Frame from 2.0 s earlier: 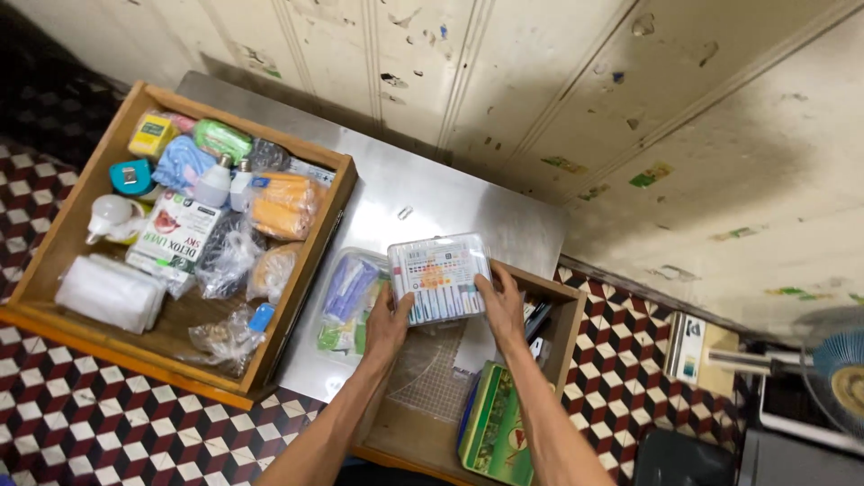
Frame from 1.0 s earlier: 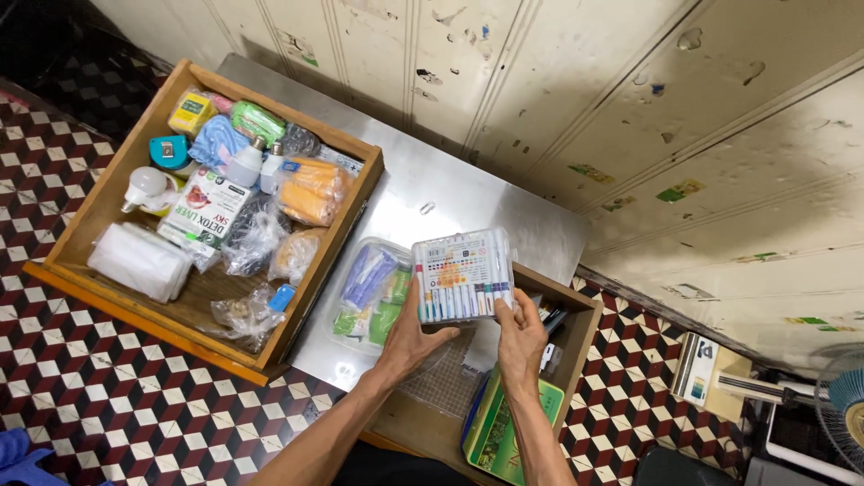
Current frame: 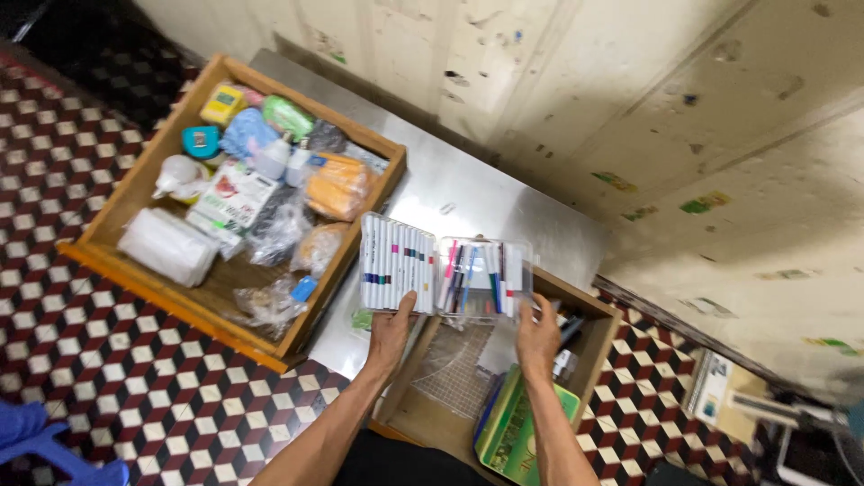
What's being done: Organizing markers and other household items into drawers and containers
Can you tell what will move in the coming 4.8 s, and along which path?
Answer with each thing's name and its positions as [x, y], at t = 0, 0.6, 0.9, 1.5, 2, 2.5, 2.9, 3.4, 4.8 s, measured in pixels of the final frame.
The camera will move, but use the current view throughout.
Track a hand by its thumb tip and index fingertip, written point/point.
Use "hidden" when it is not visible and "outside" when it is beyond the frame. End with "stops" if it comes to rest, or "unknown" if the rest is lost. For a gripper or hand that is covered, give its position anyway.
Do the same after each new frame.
clear plastic marker case: [439, 273] [398, 279] [400, 279] [389, 270] [378, 258] [374, 270] [370, 271] [365, 274] [361, 274]
bunch of white markers: [377, 262] [326, 258] [332, 252] [326, 240] [320, 232] [311, 252] [302, 257] [294, 268] [291, 271]
bunch of black and light blue pens: [462, 277] [419, 291] [418, 290] [408, 280] [397, 268] [394, 276] [392, 274] [385, 274] [382, 275]
pink pen: [451, 262] [417, 268] [419, 268] [408, 261] [397, 251] [392, 259] [388, 260] [380, 259] [377, 259]
bunch of blue and brown pens: [497, 279] [455, 303] [453, 305] [444, 298] [430, 284] [430, 287] [429, 276] [421, 277] [418, 276]
white markers with red bands: [512, 281] [467, 308] [465, 311] [455, 304] [440, 291] [443, 293] [449, 271] [439, 265] [432, 275]
left hand: [412, 294]/[405, 285] [354, 285]/[352, 285] [356, 283]/[353, 287] [349, 287]/[357, 292] [301, 231]/[284, 216] [291, 265]/[292, 262] [287, 274]/[286, 271] [281, 285]/[276, 277] [295, 266]/[290, 275]
right hand: [526, 304]/[530, 294] [479, 341]/[483, 344] [475, 349]/[479, 351] [467, 340]/[471, 346] [460, 332]/[465, 335] [459, 328]/[465, 329] [419, 300]/[440, 286] [443, 293]/[449, 282] [449, 302]/[469, 303]

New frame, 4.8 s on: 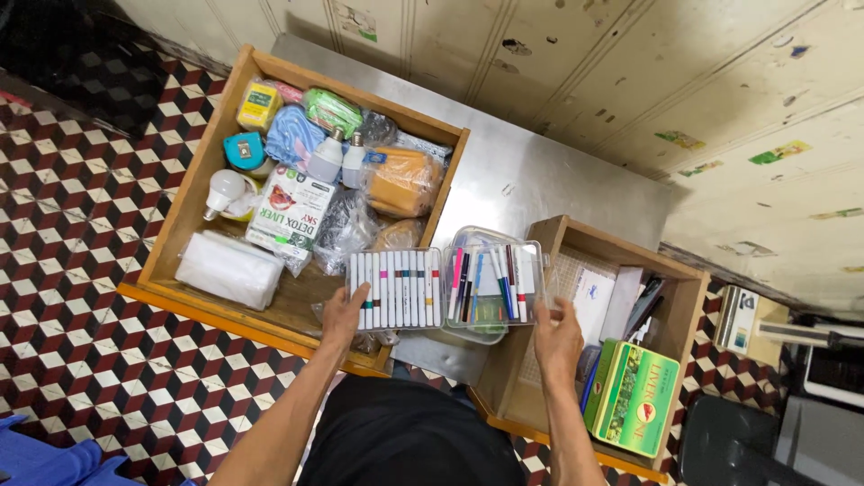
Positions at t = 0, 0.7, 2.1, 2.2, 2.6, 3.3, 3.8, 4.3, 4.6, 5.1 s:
clear plastic marker case: [444, 286] [431, 287] [580, 376] [583, 378] [598, 387] stops
bunch of white markers: [366, 289] [351, 293] [509, 336] [512, 338] [525, 347] [528, 345] stops
bunch of black and light blue pens: [470, 286] [454, 286] [605, 390] [607, 391] [621, 398] stops
pink pen: [458, 269] [443, 272] [600, 368] [603, 370] [618, 375] stops
bunch of blue and brown pens: [508, 283] [495, 282] [636, 406] [638, 406] [652, 413] stops
white markers with red bands: [522, 281] [510, 280] [649, 414] [652, 414] [665, 419] stops
left hand: [372, 286]/[364, 292] [342, 290]/[343, 295] [519, 341]/[503, 344] [524, 343]/[504, 343] [543, 352]/[518, 354] [531, 354]/[508, 345] [539, 352]/[516, 333] [539, 354]/[517, 340] [540, 353]/[519, 340] [541, 345]/[524, 337]
right hand: [539, 304]/[554, 299] [533, 310]/[529, 308] [676, 457]/[675, 451] [678, 457]/[676, 450] [688, 460]/[703, 464] [598, 409]/[602, 399] [578, 349]/[588, 331] [563, 338]/[570, 324] [565, 334]/[570, 330] [554, 336]/[562, 331]

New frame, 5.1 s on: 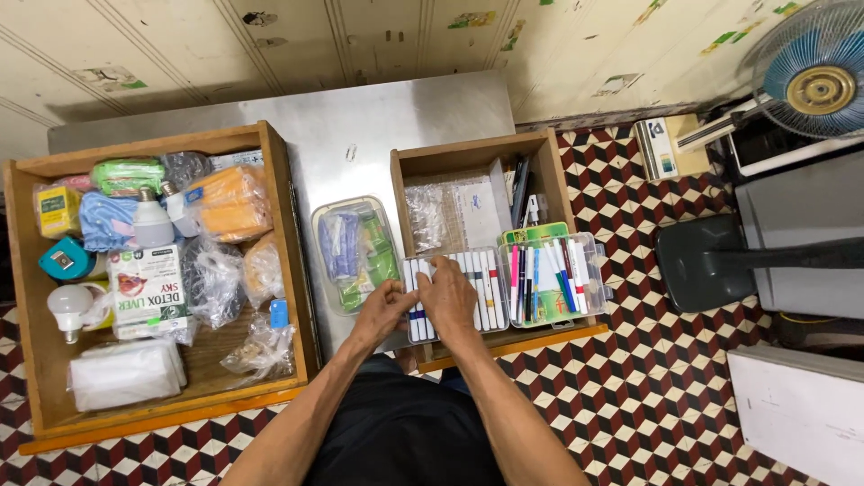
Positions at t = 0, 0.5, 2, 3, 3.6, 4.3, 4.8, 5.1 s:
bunch of white markers: [420, 292] [412, 279] [460, 276] [450, 276] [451, 276] [450, 278] [424, 275] [416, 288]
bunch of black and light blue pens: [528, 283] [528, 283] [528, 283] [537, 279] [535, 281] [581, 279] [499, 283] [479, 283]
pink pen: [514, 269] [514, 269] [514, 269] [514, 269] [519, 273] [560, 269] [477, 278] [460, 274]
left hand: [420, 293]/[408, 294] [412, 294]/[408, 286] [474, 289]/[476, 291] [463, 285]/[467, 288] [464, 285]/[467, 287] [463, 285]/[467, 288] [441, 276]/[449, 273] [431, 288]/[436, 285]
right hand: [419, 279]/[429, 269] [401, 283]/[409, 274] [545, 292]/[553, 292] [529, 298]/[541, 292] [522, 300]/[530, 295] [563, 303]/[563, 297] [483, 301]/[480, 298] [469, 305]/[478, 290]

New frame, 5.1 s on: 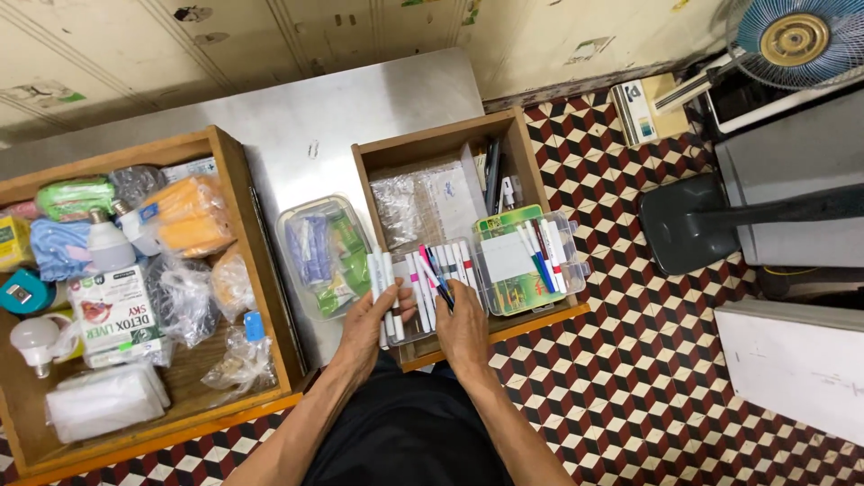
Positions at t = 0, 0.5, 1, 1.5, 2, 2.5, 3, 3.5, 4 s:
bunch of white markers: [385, 286] [394, 281] [409, 280] [454, 288] [428, 288] [438, 288] [446, 240] [469, 230] [468, 228]
bunch of black and light blue pens: [437, 278] [438, 274] [456, 273] stops
white marker with green band: hidden hidden hidden hidden [497, 248] [503, 256] [496, 262] [495, 261] [500, 269]
left hand: [394, 286]/[402, 281] [407, 286]/[411, 283] [418, 290]/[423, 292] [468, 298]/[471, 306] [437, 296]/[441, 296] [443, 296]/[448, 299] [459, 251]/[458, 257] [475, 253]/[474, 245] [477, 248]/[476, 241]
right hand: [438, 298]/[447, 282] [446, 297]/[452, 284] [412, 288]/[418, 279] [462, 284]/[462, 282] [494, 259]/[501, 256] [508, 276]/[511, 272] [502, 282]/[505, 270] [502, 278]/[504, 267] [504, 304]/[516, 299]

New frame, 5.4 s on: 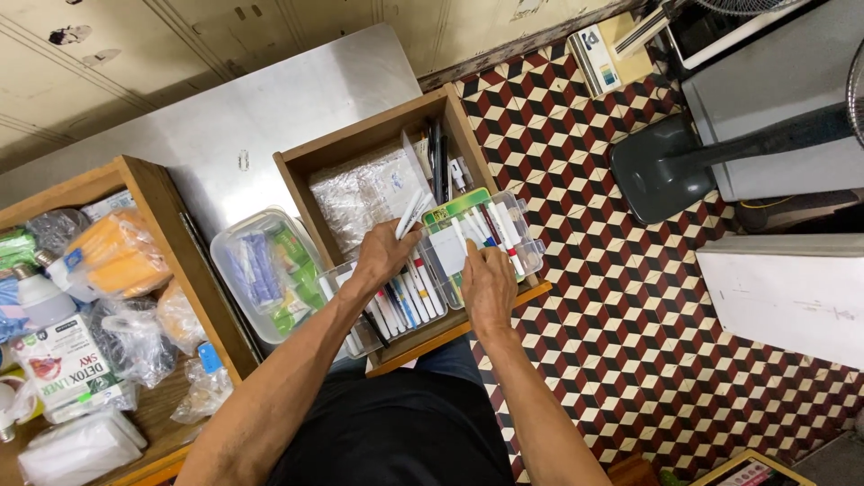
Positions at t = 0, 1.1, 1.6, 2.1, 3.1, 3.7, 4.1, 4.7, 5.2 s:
bunch of white markers: [409, 217] [276, 284] [339, 288] [388, 279] [400, 279] [347, 290] [342, 292] [331, 300] [329, 301]
white marker with green band: [460, 239] [480, 232] [480, 232] [480, 232] [480, 232] [478, 229] [478, 227] [433, 258] [432, 256]
bunch of blue and brown pens: [485, 231] [485, 231] [485, 231] [485, 231] [485, 231] [489, 229] [490, 233] [451, 252] [446, 257]
white markers with red bands: [506, 238] [506, 238] [506, 238] [508, 234] [415, 273] [363, 299] [358, 301] [348, 309] [345, 308]
left hand: [421, 238]/[423, 232] [295, 282]/[312, 289] [352, 290]/[369, 297] [402, 285]/[411, 294] [408, 268]/[424, 275] [362, 285]/[379, 289] [358, 284]/[373, 289] [345, 288]/[364, 290] [343, 288]/[361, 291]
right hand: [469, 257]/[469, 244] [395, 308]/[400, 295] [480, 268]/[489, 259] [498, 253]/[511, 243] [414, 292]/[413, 284] [483, 250]/[498, 234] [480, 254]/[485, 256] [448, 267]/[455, 268] [446, 274]/[452, 258]

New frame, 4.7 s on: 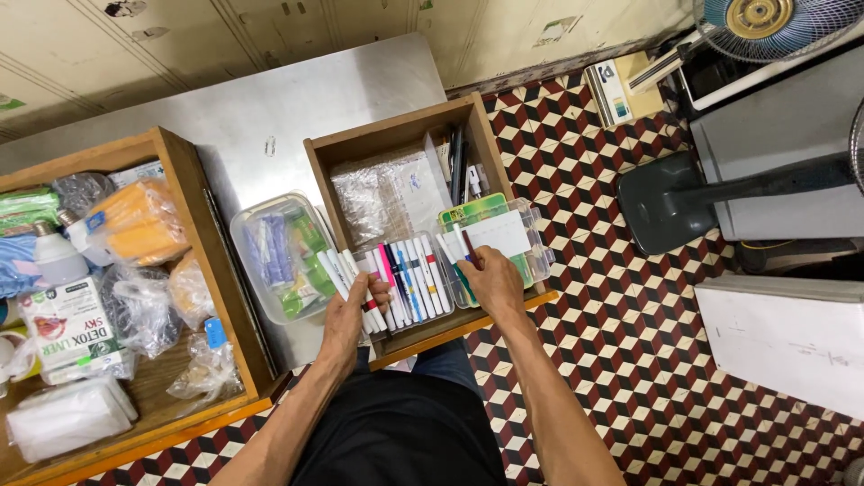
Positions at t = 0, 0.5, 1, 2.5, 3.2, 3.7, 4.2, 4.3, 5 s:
bunch of white markers: [347, 283] [345, 284] [349, 283] [321, 281] [314, 288] [308, 281] [313, 283] stops
pink pen: [386, 266] [386, 266] [386, 266] [386, 266] [386, 266] [386, 266] [384, 267] [382, 265] [485, 232]
white markers with red bands: [363, 293] [361, 292] [363, 291] [337, 287] [330, 293] hidden hidden hidden hidden
left hand: [363, 272]/[379, 277] [361, 272]/[376, 279] [365, 273]/[379, 281] [333, 268]/[350, 275] [328, 274]/[344, 277] [332, 276]/[338, 300] [349, 284]/[343, 298] stops
right hand: [461, 265]/[468, 267] [459, 272]/[466, 257] [461, 273]/[462, 264] [473, 259]/[474, 247] [387, 286]/[399, 278] [398, 289]/[407, 285] [388, 292]/[394, 294] [388, 292]/[393, 296] [485, 259]/[491, 259]

